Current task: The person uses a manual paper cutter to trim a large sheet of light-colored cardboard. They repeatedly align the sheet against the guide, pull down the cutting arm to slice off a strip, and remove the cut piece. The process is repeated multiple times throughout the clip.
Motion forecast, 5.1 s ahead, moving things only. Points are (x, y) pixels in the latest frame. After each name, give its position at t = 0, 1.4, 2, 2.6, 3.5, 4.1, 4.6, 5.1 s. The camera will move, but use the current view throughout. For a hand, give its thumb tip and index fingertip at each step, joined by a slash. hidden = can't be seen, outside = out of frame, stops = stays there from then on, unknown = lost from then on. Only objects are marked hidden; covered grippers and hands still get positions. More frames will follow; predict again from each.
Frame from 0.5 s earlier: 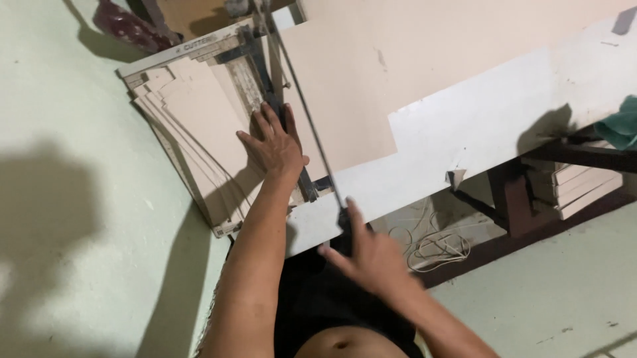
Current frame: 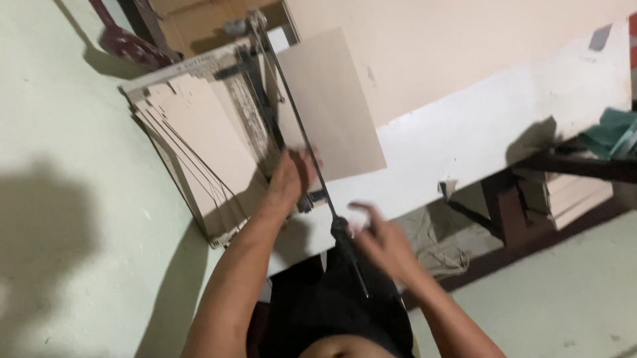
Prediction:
beige cardboard sheet: (328, 105) (316, 115) (308, 104) (312, 109) (310, 117) (312, 110) (324, 117) (322, 112)
left hand: (281, 139)/(300, 139) (296, 161)/(279, 119) (299, 166)/(276, 115) (294, 161)/(276, 116) (296, 162)/(277, 118) (301, 174)/(280, 125) (302, 174)/(280, 124) (291, 206)/(288, 213)
right hand: (346, 224)/(345, 200) (324, 94)/(326, 81) (269, 54)/(243, 29) (323, 206)/(326, 189) (358, 157)/(364, 140) (362, 175)/(375, 154) (340, 238)/(347, 206) (366, 164)/(364, 138)

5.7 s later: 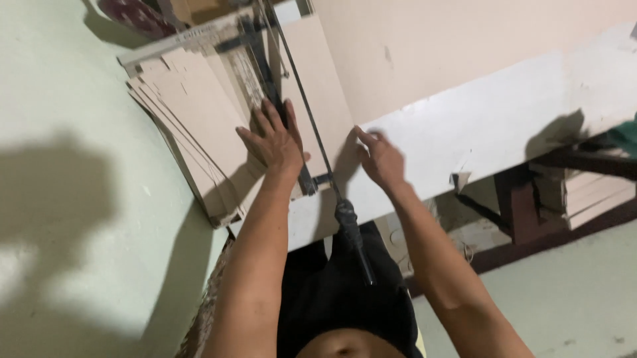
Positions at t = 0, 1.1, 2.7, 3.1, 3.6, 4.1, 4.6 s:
beige cardboard sheet: (315, 97) (323, 97) (317, 86) (315, 88) (294, 104) (296, 97) (298, 106)
narrow beige cardboard strip: hidden (257, 117) (226, 118) hidden hidden hidden hidden
narrow beige cardboard strip: hidden hidden (281, 118) (209, 148) (203, 145) stops
left hand: (309, 159)/(287, 107) (294, 193)/(294, 200) (310, 195)/(317, 194) (275, 177)/(277, 169) (293, 147)/(291, 131) (310, 155)/(287, 106) (309, 156)/(290, 104)
right hand: (360, 148)/(356, 129) (360, 155)/(359, 131) (329, 158)/(348, 143) (339, 152)/(343, 136) (324, 142)/(323, 132) (314, 141)/(313, 127) (340, 157)/(339, 140)

